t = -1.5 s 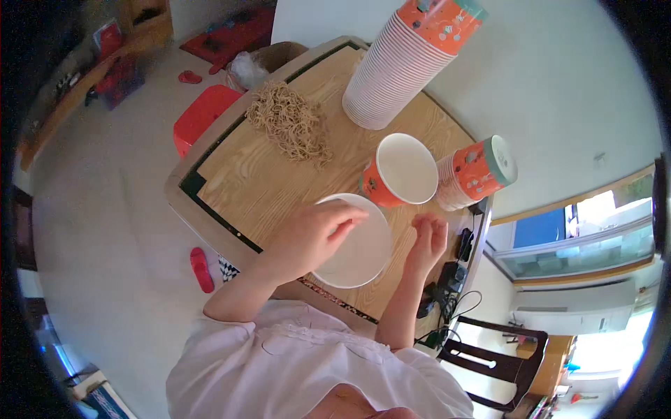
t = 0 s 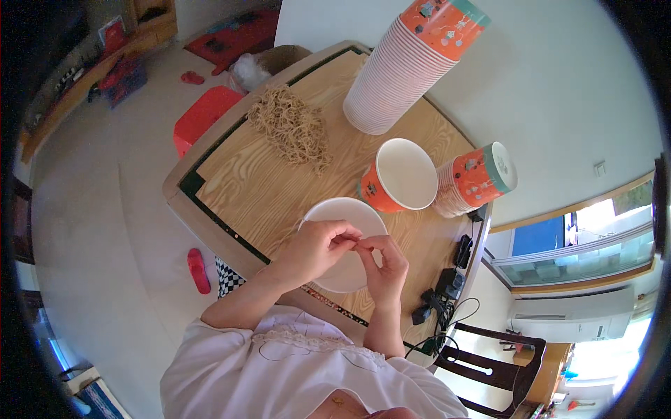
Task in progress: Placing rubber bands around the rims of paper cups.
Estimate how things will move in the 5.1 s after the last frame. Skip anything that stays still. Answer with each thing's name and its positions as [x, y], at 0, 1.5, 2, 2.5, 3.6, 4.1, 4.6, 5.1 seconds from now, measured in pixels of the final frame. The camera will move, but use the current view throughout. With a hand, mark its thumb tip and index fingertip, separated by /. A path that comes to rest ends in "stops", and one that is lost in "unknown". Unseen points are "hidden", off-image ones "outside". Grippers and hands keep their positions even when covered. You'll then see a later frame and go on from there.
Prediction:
large orange paper cup with white interior: [343, 246] [343, 246] [343, 246] [343, 246] [343, 246] [335, 251] [329, 250] [330, 250]
piece of tan twine: [353, 244] [350, 238] [352, 239] [355, 240] [360, 238] [372, 219] stops
right hand: [358, 250]/[364, 245] [357, 241]/[360, 238] [357, 244]/[361, 235] [363, 242]/[365, 238] [365, 242]/[369, 239] [385, 232]/[384, 220] [378, 233]/[375, 222] [372, 233]/[367, 228]

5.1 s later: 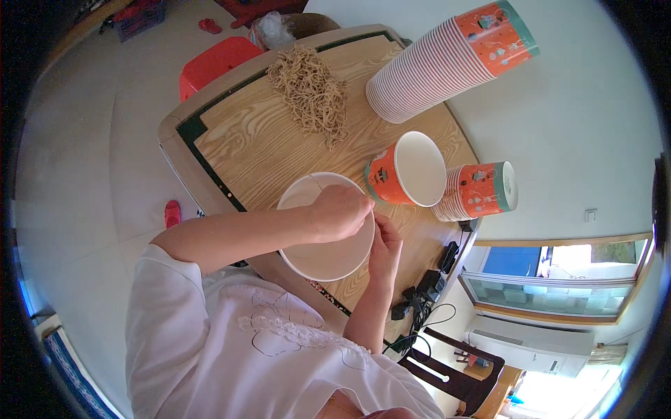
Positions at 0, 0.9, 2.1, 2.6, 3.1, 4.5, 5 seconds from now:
large orange paper cup with white interior: [326, 229] [327, 264] [330, 282] stops
piece of tan twine: [373, 209] [362, 216] [357, 229] [362, 237] [361, 233] [358, 233] [354, 229]
left hand: [362, 218]/[357, 215] [357, 218]/[350, 213] [357, 227]/[361, 229] [357, 238]/[362, 234] [356, 235]/[360, 230] [354, 233]/[354, 231] [349, 224]/[349, 224]
right hand: [374, 220]/[369, 214] [371, 215]/[369, 215] [362, 231]/[368, 226] [360, 241]/[370, 234] [362, 239]/[371, 231] [367, 231]/[365, 229] [372, 223]/[368, 236]

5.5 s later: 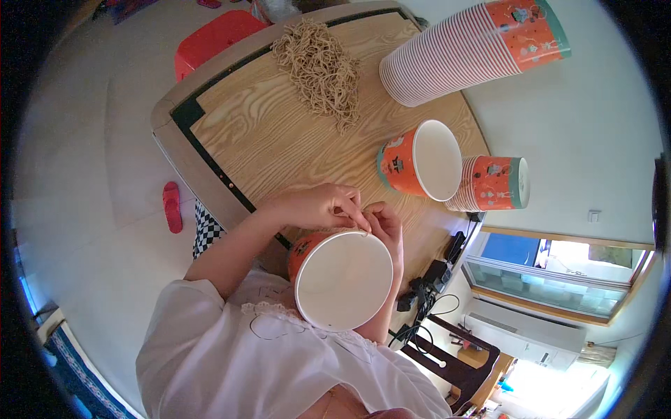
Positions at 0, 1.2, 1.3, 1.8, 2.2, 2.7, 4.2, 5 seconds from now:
piece of tan twine: [368, 227] [371, 217] [370, 214] [368, 212] stops
left hand: [354, 234]/[364, 230] [362, 218]/[367, 214] [362, 213]/[367, 208] [363, 210]/[364, 203] [365, 210]/[365, 204] [362, 206]/[362, 202] [361, 218]/[364, 207] [363, 211]/[361, 201]
right hand: [366, 215]/[365, 217] [377, 220]/[378, 217] [375, 215]/[379, 210] [375, 209]/[379, 204] [377, 212]/[380, 206] [380, 217]/[377, 208] [370, 215]/[369, 212] [369, 218]/[370, 214]

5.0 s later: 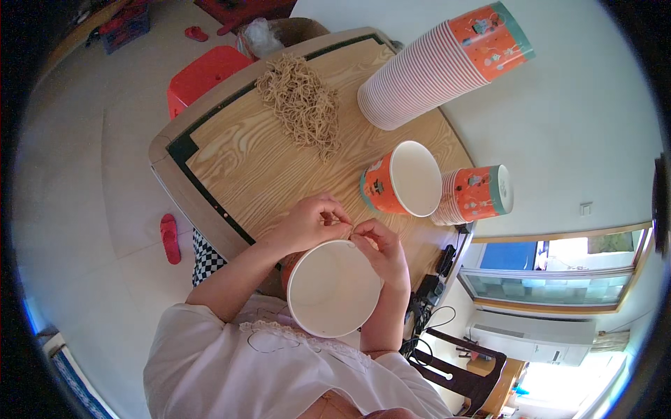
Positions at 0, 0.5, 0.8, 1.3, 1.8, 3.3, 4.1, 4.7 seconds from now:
left hand: [348, 232]/[346, 223] [348, 232]/[344, 226] [347, 231]/[342, 226] [345, 229]/[341, 224] [340, 225]/[336, 219] [342, 217]/[341, 214] [344, 230]/[345, 224] [348, 227]/[345, 226]

